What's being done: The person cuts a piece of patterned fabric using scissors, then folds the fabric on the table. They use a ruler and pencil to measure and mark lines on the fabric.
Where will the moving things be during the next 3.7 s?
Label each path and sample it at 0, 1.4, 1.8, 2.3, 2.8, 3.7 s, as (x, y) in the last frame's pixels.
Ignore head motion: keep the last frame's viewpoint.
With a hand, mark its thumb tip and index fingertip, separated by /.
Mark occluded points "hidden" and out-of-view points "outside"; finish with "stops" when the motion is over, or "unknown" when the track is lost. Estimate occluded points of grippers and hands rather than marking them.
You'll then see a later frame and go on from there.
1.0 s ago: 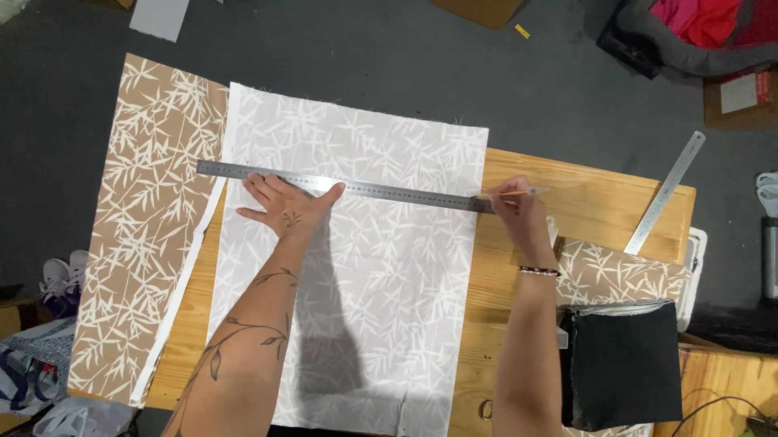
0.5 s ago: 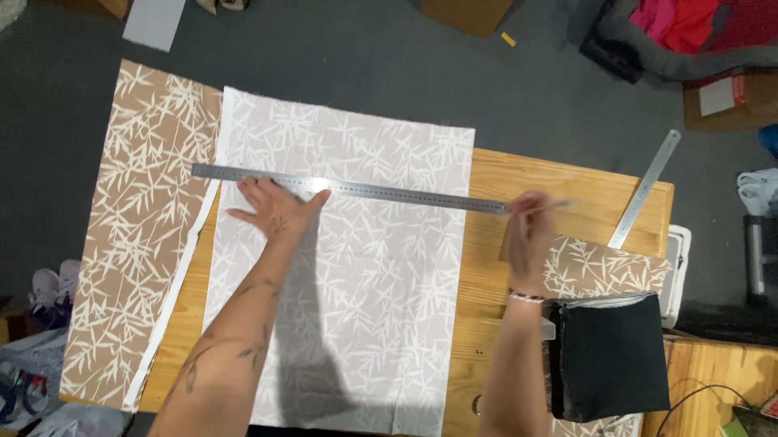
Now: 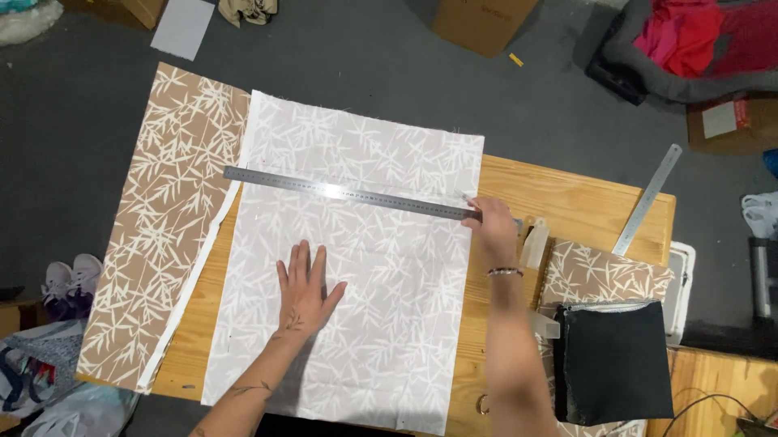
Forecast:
long steel ruler: (359, 195) (494, 285) (498, 301) (494, 310) stops
wooden pencil: (474, 203) (468, 382) (468, 386) (451, 356) (490, 368) (490, 368)
metal scissors: (484, 402) (484, 402) (484, 402) (484, 402) (497, 388) (399, 307)
left hand: (345, 284)/(323, 248) (309, 369)/(306, 331) (288, 378)/(282, 339) (229, 339)/(219, 314) (264, 349)/(257, 320) (315, 330)/(304, 294)
right hand: (460, 221)/(469, 204) (469, 380)/(469, 384) (465, 392)/(476, 397) (446, 372)/(452, 364) (493, 393)/(500, 390) (409, 304)/(418, 314)

